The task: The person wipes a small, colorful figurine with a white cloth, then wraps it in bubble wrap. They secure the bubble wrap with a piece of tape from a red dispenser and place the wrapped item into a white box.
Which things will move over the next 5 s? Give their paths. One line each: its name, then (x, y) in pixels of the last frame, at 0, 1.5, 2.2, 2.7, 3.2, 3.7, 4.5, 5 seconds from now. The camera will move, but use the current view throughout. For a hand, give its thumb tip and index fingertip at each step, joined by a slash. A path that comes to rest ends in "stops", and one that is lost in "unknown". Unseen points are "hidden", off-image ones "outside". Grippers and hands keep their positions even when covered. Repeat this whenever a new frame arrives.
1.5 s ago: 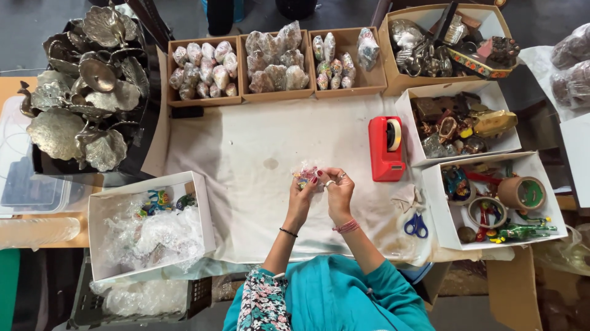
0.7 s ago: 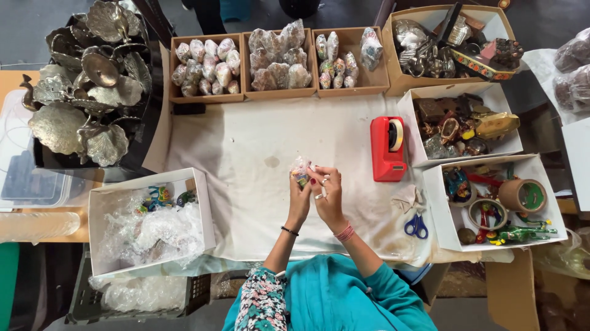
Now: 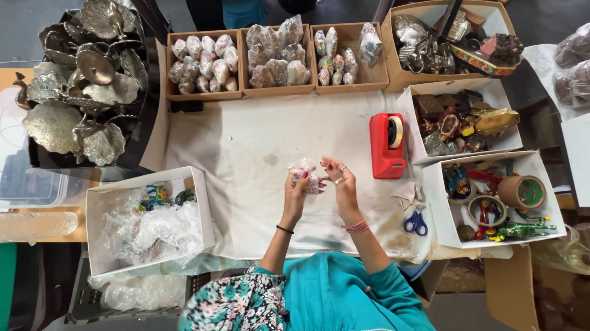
small colorful figurine in bubble wrap: (305, 176) (311, 185) (310, 189) (309, 189) (313, 187) (313, 189) (305, 189) (303, 189)
left hand: (305, 177)/(311, 168) (311, 184)/(312, 174) (307, 184)/(308, 176) (308, 180)/(306, 177) (323, 187)/(317, 182) (320, 188)/(315, 181) (300, 175)/(308, 179) (299, 178)/(303, 177)
right hand: (334, 166)/(323, 162) (320, 177)/(324, 176) (317, 183)/(316, 179) (322, 185)/(313, 180) (321, 182)/(319, 177) (320, 184)/(317, 179) (310, 201)/(308, 187) (306, 204)/(305, 185)

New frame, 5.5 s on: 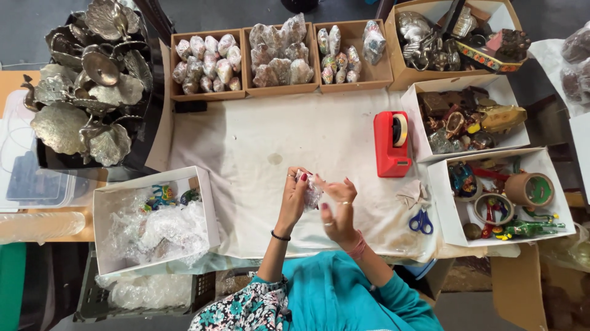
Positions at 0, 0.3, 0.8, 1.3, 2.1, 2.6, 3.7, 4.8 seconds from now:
small colorful figurine in bubble wrap: (310, 190) (313, 189) (313, 186) (310, 185) (311, 188) (314, 189) (324, 196) (323, 200)
strip of clear tape: hidden hidden hidden (400, 150) (398, 164) (398, 169) (326, 193) (322, 197)
left hand: (304, 175)/(307, 175) (304, 176)/(307, 173) (306, 175)/(309, 173) (301, 173)/(305, 172) (303, 175)/(306, 174) (305, 177)/(308, 175) (322, 193)/(318, 183) (319, 190)/(323, 186)
right hand: (322, 204)/(327, 189) (330, 192)/(336, 179) (352, 175)/(362, 165) (404, 153)/(404, 154) (401, 166)/(399, 165) (397, 167)/(395, 169) (331, 193)/(329, 190) (325, 195)/(334, 188)

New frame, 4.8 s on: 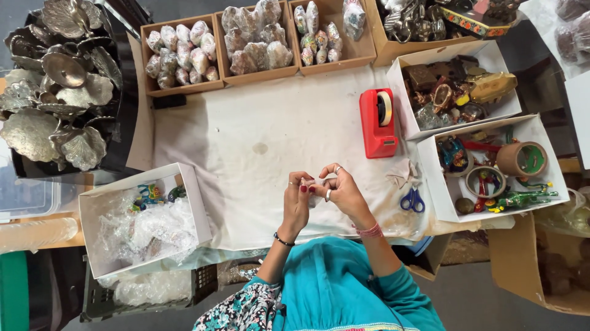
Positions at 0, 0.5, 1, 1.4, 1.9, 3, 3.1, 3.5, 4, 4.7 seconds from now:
small colorful figurine in bubble wrap: (311, 191) (307, 185) (312, 176) (319, 184) (317, 177) (298, 129) (296, 130) (301, 139) (282, 140) (279, 146)
left hand: (304, 183)/(309, 178) (287, 173)/(302, 172) (293, 176)/(304, 169) (318, 190)/(319, 179) (309, 179)/(312, 167) (295, 131)/(293, 117) (293, 131)/(292, 117) (299, 140)/(302, 125) (283, 136)/(279, 126) (275, 137)/(281, 131)
right hand: (313, 186)/(322, 177) (325, 183)/(324, 172) (319, 183)/(318, 169) (323, 189)/(323, 179) (326, 172)/(326, 163) (302, 117)/(301, 114) (303, 116)/(300, 115) (302, 124)/(296, 115) (287, 134)/(281, 128) (287, 154)/(280, 141)

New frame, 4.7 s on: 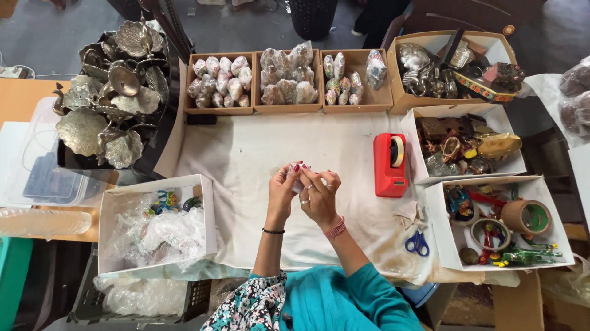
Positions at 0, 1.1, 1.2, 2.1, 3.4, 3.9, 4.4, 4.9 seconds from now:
small colorful figurine in bubble wrap: (297, 176) (286, 176) (285, 176) (288, 175) (283, 174) (282, 175) (285, 177) (287, 180)
strip of clear tape: hidden hidden hidden hidden hidden (405, 143) (401, 173) (402, 186)
left hand: (294, 167)/(300, 163) (277, 167)/(281, 161) (277, 167)/(281, 162) (280, 165)/(285, 162) (276, 165)/(279, 162) (275, 167)/(279, 164) (279, 168)/(282, 164) (280, 169)/(284, 165)
right hand: (304, 184)/(299, 171) (410, 174)/(408, 173) (408, 172)/(404, 173) (406, 157)/(400, 164) (404, 147)/(409, 136) (406, 142)/(406, 140) (407, 182)/(407, 176) (404, 196)/(405, 190)

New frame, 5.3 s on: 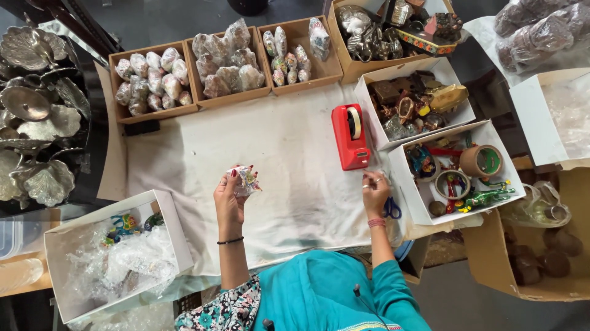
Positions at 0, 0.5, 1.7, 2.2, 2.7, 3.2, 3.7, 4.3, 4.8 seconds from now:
small colorful figurine in bubble wrap: (243, 181) (248, 182) (268, 178) (267, 179) (270, 179) (269, 181) (266, 176) (273, 175) (267, 167)
strip of clear tape: (364, 165) (362, 160) (302, 179) (271, 173) (271, 172) hidden hidden hidden hidden
left hand: (234, 172)/(239, 166) (237, 172)/(242, 167) (266, 173)/(266, 165) (268, 177)/(267, 167) (264, 176)/(269, 168) (256, 174)/(266, 168) (233, 177)/(258, 160) (258, 174)/(262, 157) (252, 166)/(252, 154)
right hand: (366, 177)/(364, 170) (364, 158)/(361, 163) (308, 170)/(304, 173) (278, 173)/(277, 178) (277, 172)/(281, 183) (276, 183)/(288, 193) (268, 189)/(268, 169) (290, 172)/(288, 167) (275, 180)/(276, 164)

